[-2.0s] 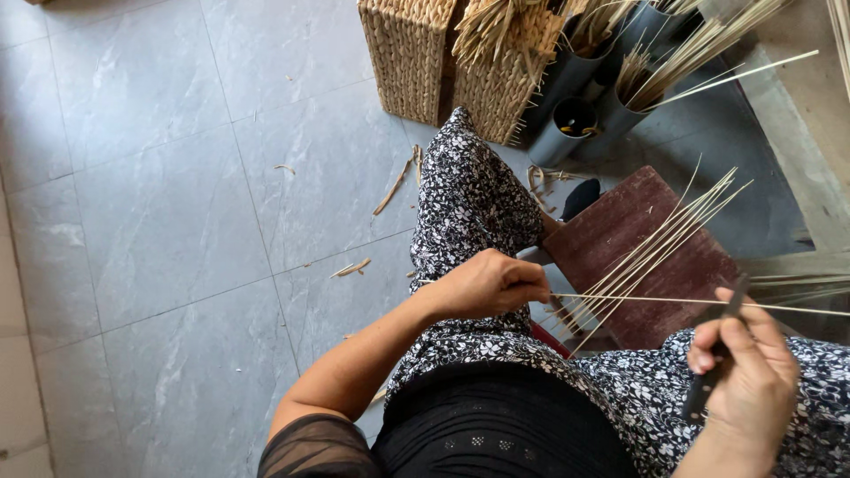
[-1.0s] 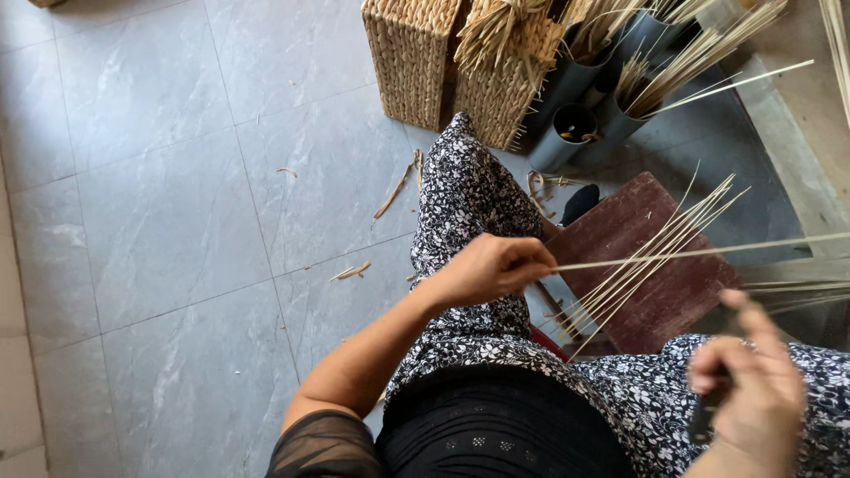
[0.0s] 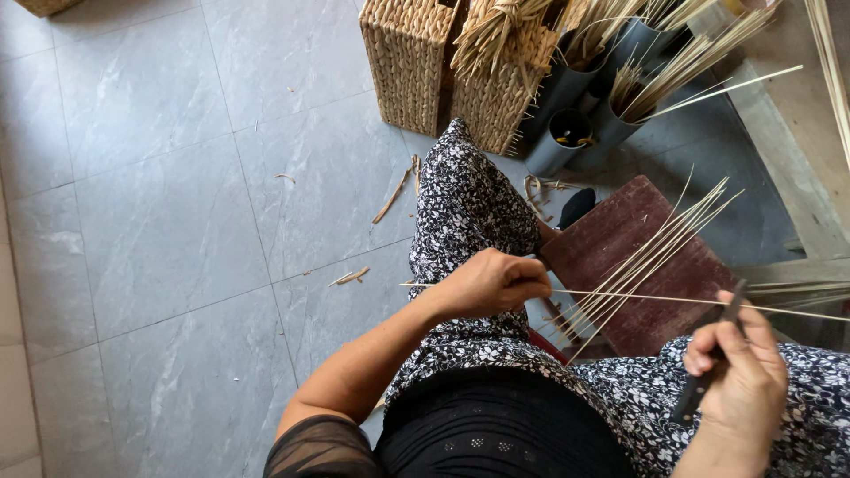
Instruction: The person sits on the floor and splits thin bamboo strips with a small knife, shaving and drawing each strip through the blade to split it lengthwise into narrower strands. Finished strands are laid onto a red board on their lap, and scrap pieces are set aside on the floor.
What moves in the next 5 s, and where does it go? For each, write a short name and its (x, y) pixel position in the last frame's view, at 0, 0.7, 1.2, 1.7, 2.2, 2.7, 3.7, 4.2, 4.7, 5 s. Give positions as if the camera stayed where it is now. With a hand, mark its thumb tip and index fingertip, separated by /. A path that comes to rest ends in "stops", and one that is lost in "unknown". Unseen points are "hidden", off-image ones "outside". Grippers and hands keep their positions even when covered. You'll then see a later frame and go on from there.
small black-handled knife: (711, 352) (676, 365) (607, 341) (720, 352) (696, 363) (645, 346) (674, 361) (649, 346) (735, 357) (760, 364)
thin bamboo strip: (631, 296) (619, 261) (639, 292) (608, 293) (621, 253) (632, 297) (624, 280) (635, 297) (575, 283) (593, 173)
left hand: (547, 294)/(547, 291) (542, 277)/(545, 275) (583, 303)/(582, 299) (542, 290)/(543, 287) (546, 274)/(549, 269) (575, 303)/(579, 298) (562, 288)/(563, 286) (575, 300)/(577, 294) (528, 280)/(531, 276) (503, 220)/(512, 220)
right hand: (728, 326)/(726, 306) (683, 331)/(679, 299) (603, 316)/(593, 291) (741, 329)/(741, 311) (713, 332)/(710, 301) (645, 317)/(634, 291) (680, 330)/(671, 297) (651, 317)/(641, 292) (761, 335)/(761, 316) (790, 344)/(794, 327)

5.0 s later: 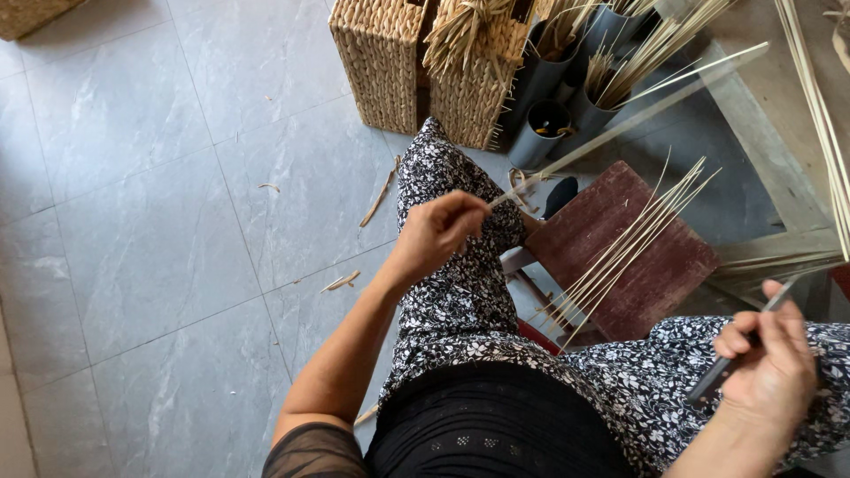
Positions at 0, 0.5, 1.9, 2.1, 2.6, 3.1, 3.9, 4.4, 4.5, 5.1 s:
small black-handled knife: (744, 340) (613, 355) (612, 330) (620, 330) (705, 333) (616, 336) (716, 337) (605, 339) (604, 335) (610, 334)
thin bamboo strip: (564, 162) (502, 181) (616, 289) (607, 292) (553, 288) (583, 295) (533, 287) (566, 298) stops
left hand: (479, 215)/(489, 215) (504, 184)/(510, 177) (589, 298)/(583, 291) (584, 300)/(581, 294) (546, 295)/(550, 291) (567, 301)/(565, 299) (537, 290)/(536, 292) (575, 301)/(572, 304) (580, 298)/(579, 301) (575, 301)/(571, 311)
right hand: (771, 318)/(774, 301) (609, 332)/(584, 310) (609, 303)/(598, 283) (618, 304)/(605, 284) (726, 304)/(716, 286) (612, 310)/(598, 285) (744, 307)/(739, 291) (605, 315)/(593, 286) stops

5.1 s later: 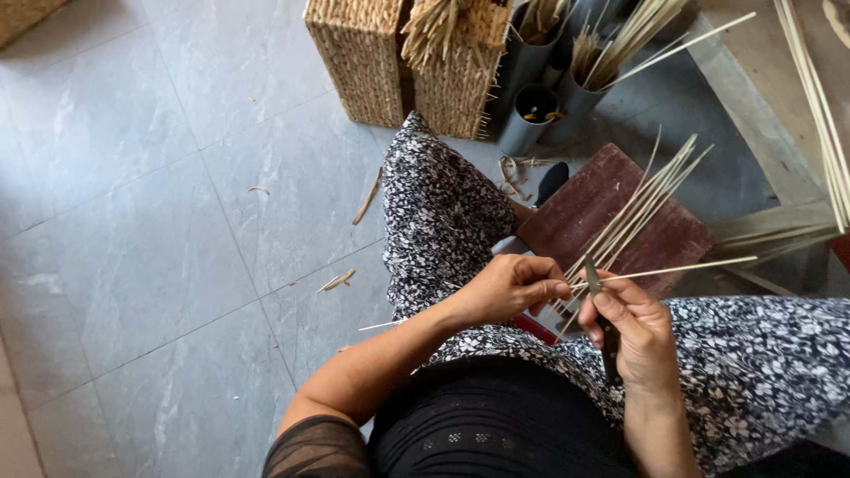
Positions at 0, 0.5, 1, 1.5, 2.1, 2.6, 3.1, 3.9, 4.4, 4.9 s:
small black-handled knife: (603, 319) (620, 320) (650, 318) (733, 314) (742, 269) (659, 236) (841, 297) (682, 252) (731, 266) (682, 270)
thin bamboo strip: (558, 289) (535, 298) (521, 299) (496, 290) (547, 56) (766, 138) (661, 72) (733, 224) (806, 229) (796, 195)
left hand: (566, 288)/(563, 298) (537, 298)/(533, 309) (523, 298)/(522, 309) (498, 287)/(499, 297) (508, 111)/(517, 104) (616, 196)/(622, 188) (529, 135)/(534, 132) (621, 163)/(622, 163) (634, 199)/(647, 176) (624, 242)/(622, 243)
right hand: (599, 294)/(585, 276) (624, 299)/(608, 280) (654, 296)/(639, 276) (749, 297)/(736, 273) (770, 245)/(764, 216) (663, 207)/(658, 169) outside (690, 234)/(697, 190) (753, 243)/(741, 210) (684, 247)/(680, 213)

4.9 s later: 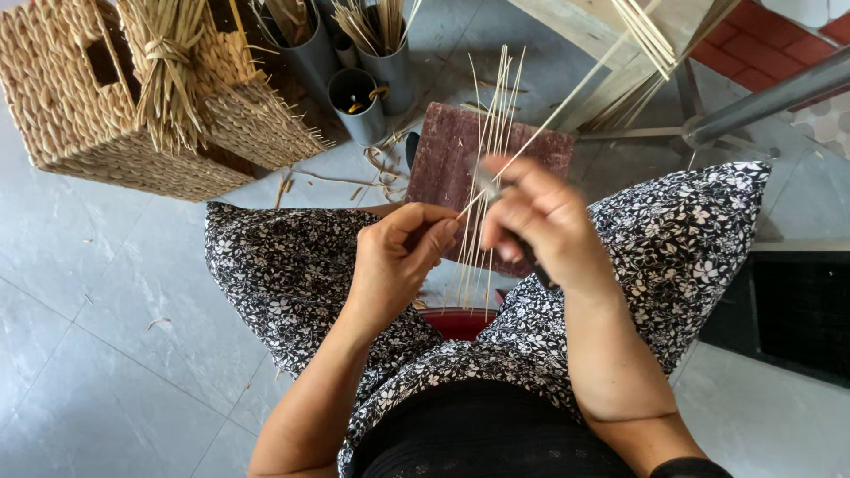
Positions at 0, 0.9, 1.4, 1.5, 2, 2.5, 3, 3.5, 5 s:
small black-handled knife: (511, 226) (558, 201) (594, 188) (606, 184) (582, 190) (477, 241) (497, 233) (533, 215) (712, 171)
thin bamboo strip: (564, 102) (626, 124) (588, 166) (569, 176) (423, 112) (556, 132) (570, 139) (591, 142) (452, 105)
left hand: (453, 225)/(455, 224) (402, 261)/(400, 256) (345, 275)/(347, 267) (332, 276)/(335, 270) (337, 249)/(343, 241) (426, 235)/(423, 229) (411, 246)/(412, 240) (390, 263)/(388, 257) (394, 211)/(397, 212)
right hand: (501, 205)/(483, 171) (552, 176)/(532, 152) (598, 157)/(578, 130) (613, 154)/(597, 127) (584, 158)/(582, 112) (464, 223)/(443, 205) (486, 212)/(465, 195) (526, 189)/(509, 165) (753, 145)/(752, 126)

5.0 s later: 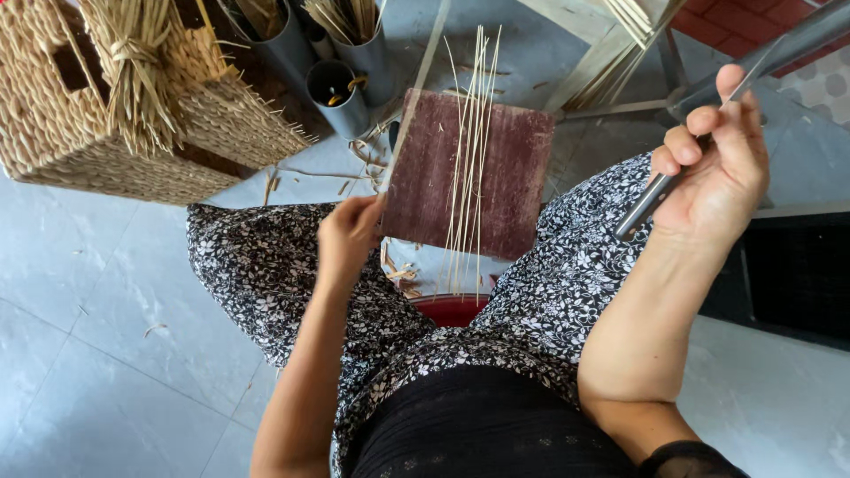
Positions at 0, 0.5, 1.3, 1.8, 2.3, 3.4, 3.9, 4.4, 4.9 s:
small black-handled knife: (697, 143) (683, 159) (623, 162) (608, 162) (490, 210) (568, 177) (503, 216) (546, 191) (537, 202)
thin bamboo strip: (418, 86) (430, 107) (428, 117) stops
thin bamboo strip: hidden hidden hidden (464, 128) (469, 163) (514, 155) (300, 139) (303, 181) (374, 239)
left hand: (378, 204)/(382, 204) (417, 211)/(412, 211) (459, 183)/(448, 189) (453, 188)/(447, 189) (453, 200)/(455, 188) (377, 260)/(377, 254) (320, 165)/(323, 159) (307, 177)/(318, 187) (461, 218)/(464, 197)
right hand: (736, 114)/(735, 94) (714, 132)/(713, 116) (648, 131)/(635, 114) (630, 126)/(626, 94) (477, 193)/(462, 148) (563, 148)/(552, 113) (491, 197)/(482, 205) (514, 206)/(513, 201) (492, 204)/(484, 199)

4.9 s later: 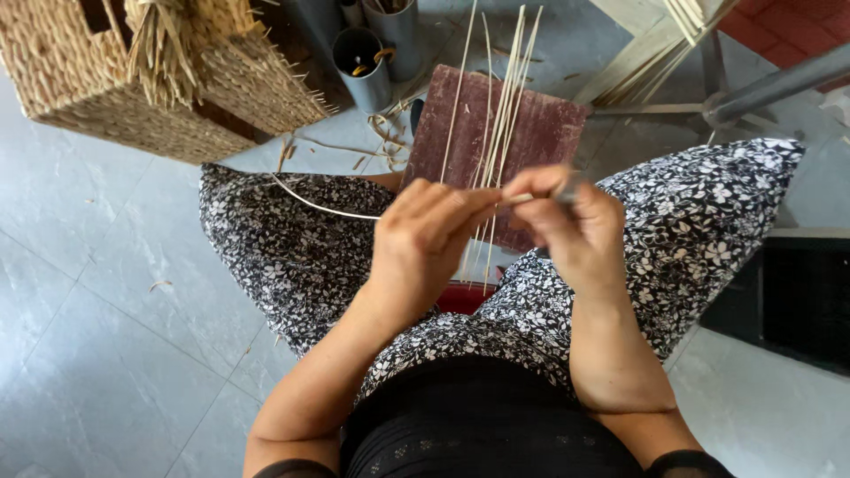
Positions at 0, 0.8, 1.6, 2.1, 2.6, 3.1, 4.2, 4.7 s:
small black-handled knife: (568, 197) (507, 256) (495, 290) (492, 292) (489, 296) stops
thin bamboo strip: (396, 218) (388, 204) (366, 207) (374, 200) (370, 198) (369, 198) (367, 206) (366, 208)
left hand: (487, 206)/(494, 184) (465, 217)/(467, 201) (463, 231)/(452, 219) (472, 224)/(458, 212) (471, 224)/(457, 212) (469, 220)/(455, 211) stops
right hand: (522, 194)/(512, 188) (503, 248)/(492, 201) (506, 262)/(486, 212) (506, 264)/(487, 220) (504, 265)/(484, 220) (503, 262)/(484, 217) (502, 260)/(482, 215) (499, 263)/(480, 222)

